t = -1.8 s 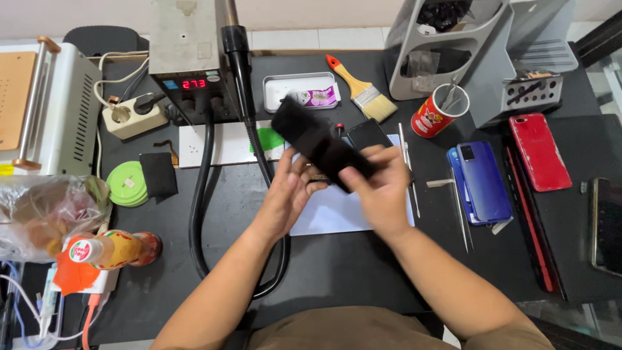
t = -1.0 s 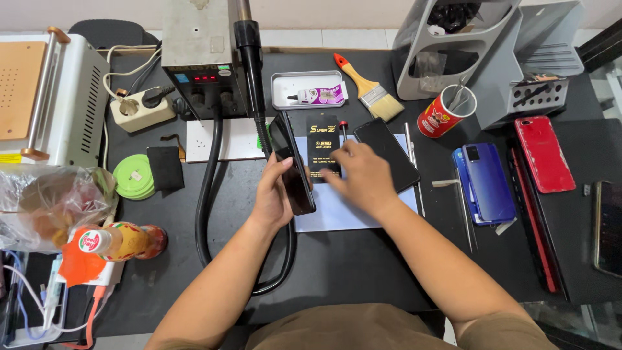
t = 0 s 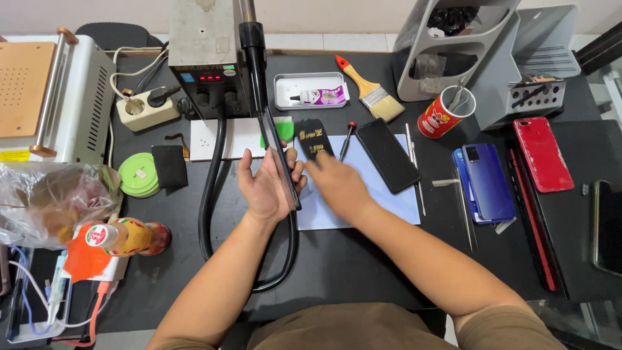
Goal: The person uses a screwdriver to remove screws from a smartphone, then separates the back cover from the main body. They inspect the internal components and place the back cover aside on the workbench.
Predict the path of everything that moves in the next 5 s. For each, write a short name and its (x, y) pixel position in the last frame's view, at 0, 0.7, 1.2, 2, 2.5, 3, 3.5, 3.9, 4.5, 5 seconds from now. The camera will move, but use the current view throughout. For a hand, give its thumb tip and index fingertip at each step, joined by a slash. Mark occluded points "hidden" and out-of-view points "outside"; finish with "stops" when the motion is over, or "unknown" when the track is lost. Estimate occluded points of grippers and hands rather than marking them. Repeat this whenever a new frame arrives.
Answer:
black smartphone: (282, 159) (278, 156) (281, 157) (280, 157) (280, 157) (282, 160) (293, 156) stops
thin black plastic sheet with gold lettering: (314, 142) (337, 170) (339, 168) (339, 170) (331, 157) (338, 119) (366, 111) (377, 158) (384, 176) (382, 180)
left hand: (243, 150)/(282, 149) (240, 147)/(279, 143) (243, 146)/(284, 146) (241, 146)/(282, 145) (241, 146)/(281, 149) (243, 148)/(281, 155) (298, 165)/(289, 131) (308, 167)/(295, 134) (309, 166)/(289, 135) (310, 166)/(285, 132)
right hand: (318, 178)/(314, 170) (363, 166)/(354, 154) (364, 156)/(357, 148) (360, 157)/(354, 148) (351, 152)/(349, 141) (349, 132)/(350, 122) (357, 141)/(363, 135) (344, 176)/(344, 168) (341, 187)/(339, 181) (336, 192)/(338, 184)

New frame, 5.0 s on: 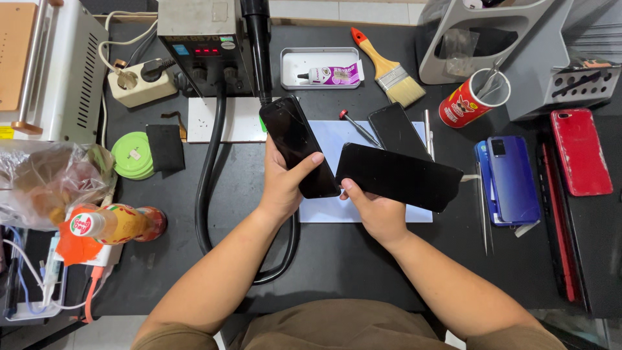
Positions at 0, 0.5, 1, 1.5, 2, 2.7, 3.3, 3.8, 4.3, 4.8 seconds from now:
black smartphone: (298, 147) (297, 147) (298, 148) (301, 151) (302, 151) (319, 162) (323, 161) (333, 170) (342, 174) (341, 169)
thin black plastic sheet with gold lettering: (399, 177) (397, 191) (392, 199) (385, 207) (375, 221) (377, 215) (391, 214) (398, 209) (412, 198) (420, 181)
left hand: (320, 157)/(294, 117) (323, 157)/(294, 124) (324, 156)/(294, 127) (329, 161)/(294, 131) (331, 160)/(295, 131) (329, 167)/(308, 143) (358, 182)/(322, 148) (368, 195)/(334, 156) stops
right hand: (346, 186)/(348, 177) (343, 184)/(347, 173) (343, 182)/(348, 177) (345, 178)/(354, 180) (347, 181)/(355, 180) (351, 172)/(360, 173) (355, 176)/(362, 177) (364, 164)/(372, 166) (374, 158)/(381, 158) (372, 152)/(378, 149)

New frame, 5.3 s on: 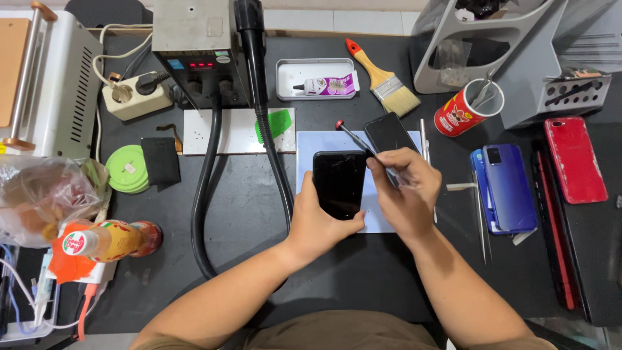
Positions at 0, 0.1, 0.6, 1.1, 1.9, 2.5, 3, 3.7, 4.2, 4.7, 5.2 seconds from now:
black smartphone: (339, 184) (340, 184) (348, 189) (353, 190) (326, 186) (356, 202) (359, 198) (358, 197) (351, 198) (352, 202) (349, 204)
thin black plastic sheet with gold lettering: (413, 192) (429, 183) (448, 149) (444, 165) (356, 161) (426, 124) (446, 181) (440, 177) (419, 177) (411, 171) (403, 174)
left hand: (363, 214)/(331, 177) (362, 214)/(332, 174) (364, 219)/(337, 185) (361, 220)/(341, 172) (335, 192)/(335, 155) (363, 234)/(345, 198) (360, 222)/(338, 193) (359, 223)/(337, 192) (354, 224)/(332, 194) (349, 231)/(332, 196) (346, 231)/(330, 200)
right hand: (370, 161)/(378, 163) (372, 161)/(379, 161) (388, 167)/(391, 161) (389, 174)/(397, 170) (364, 194)/(375, 201) (396, 170)/(402, 162) (386, 182)/(390, 170) (381, 179)/(386, 167) (370, 181)/(373, 169) (367, 179)/(370, 170) (364, 178)/(369, 173)

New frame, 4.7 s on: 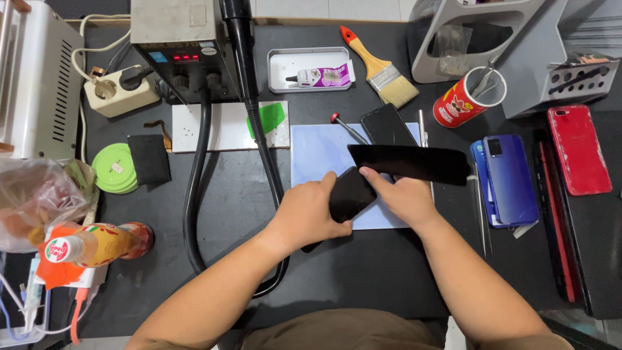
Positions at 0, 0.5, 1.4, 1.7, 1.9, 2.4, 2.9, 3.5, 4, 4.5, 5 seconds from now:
black smartphone: (349, 196) (346, 198) (347, 206) (347, 207) (347, 211) (347, 211) (349, 227) (326, 147) (308, 155) (310, 156) (313, 168)
thin black plastic sheet with gold lettering: (409, 163) (400, 167) (380, 156) (373, 162) (371, 164) (360, 168) (383, 193) (380, 163) (399, 208) (385, 214) (386, 224)
left hand: (347, 226)/(329, 190) (343, 225)/(327, 194) (340, 234)/(329, 194) (340, 236)/(330, 188) (341, 236)/(329, 191) (339, 241)/(339, 171) (342, 249)/(348, 160) (304, 158)/(245, 133) (335, 183)/(281, 127) (339, 193)/(280, 125) (346, 197)/(283, 139)
right hand: (364, 172)/(367, 163) (361, 171)/(366, 166) (362, 180)/(362, 175) (361, 182)/(360, 175) (361, 184)/(358, 178) (355, 186)/(352, 179) (363, 206)/(350, 192) (363, 166)/(371, 166) (348, 188)/(346, 180) (347, 188)/(349, 185) (347, 188)/(352, 188)

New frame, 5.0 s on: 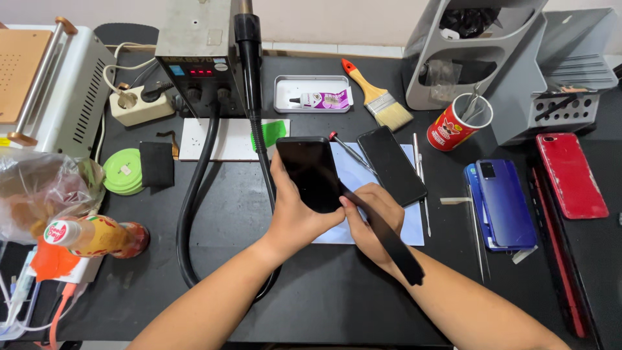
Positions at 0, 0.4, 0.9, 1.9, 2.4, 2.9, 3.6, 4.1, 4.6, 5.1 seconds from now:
black smartphone: (311, 174) (311, 178) (318, 181) (325, 182) (319, 178) (334, 189) stops
thin black plastic sheet with gold lettering: (383, 233) (385, 233) (395, 230) (406, 222) (411, 220) (418, 204) (417, 199) (413, 201) (415, 193) (422, 187)
left hand: (343, 206)/(284, 143) (347, 208)/(281, 148) (354, 212)/(291, 149) (352, 219)/(309, 146) (339, 205)/(300, 143) (352, 224)/(319, 157) (352, 229)/(315, 160) (349, 224)/(307, 159) (350, 226)/(308, 163) (352, 226)/(312, 163)
right hand: (344, 196)/(349, 195) (345, 199)/(349, 198) (348, 197)/(352, 196) (351, 201)/(352, 190) (356, 199)/(357, 194) (364, 186)/(359, 191) (362, 179)/(359, 185) (351, 190)/(360, 179) (358, 181)/(357, 187) (363, 184)/(362, 181)

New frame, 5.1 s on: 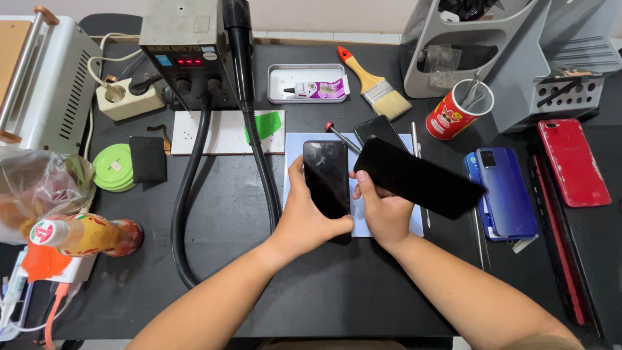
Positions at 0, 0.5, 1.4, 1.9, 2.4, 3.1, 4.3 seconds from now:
black smartphone: (328, 182) (327, 182) (327, 181) (329, 182) (329, 179) (328, 181) (317, 167)
thin black plastic sheet with gold lettering: (420, 178) (416, 187) (412, 201) (397, 205) (407, 182) (394, 118) (393, 85)
left hand: (349, 219)/(307, 154) (350, 216)/(306, 154) (353, 218)/(306, 153) (354, 214)/(302, 156) (350, 214)/(303, 154) (347, 219)/(306, 157) (321, 190)/(313, 139)
right hand: (360, 175)/(359, 173) (356, 179)/(355, 182) (354, 181)/(357, 179) (358, 172)/(366, 179) (358, 163)/(363, 156) (357, 151)/(356, 146) (389, 129)/(388, 125)

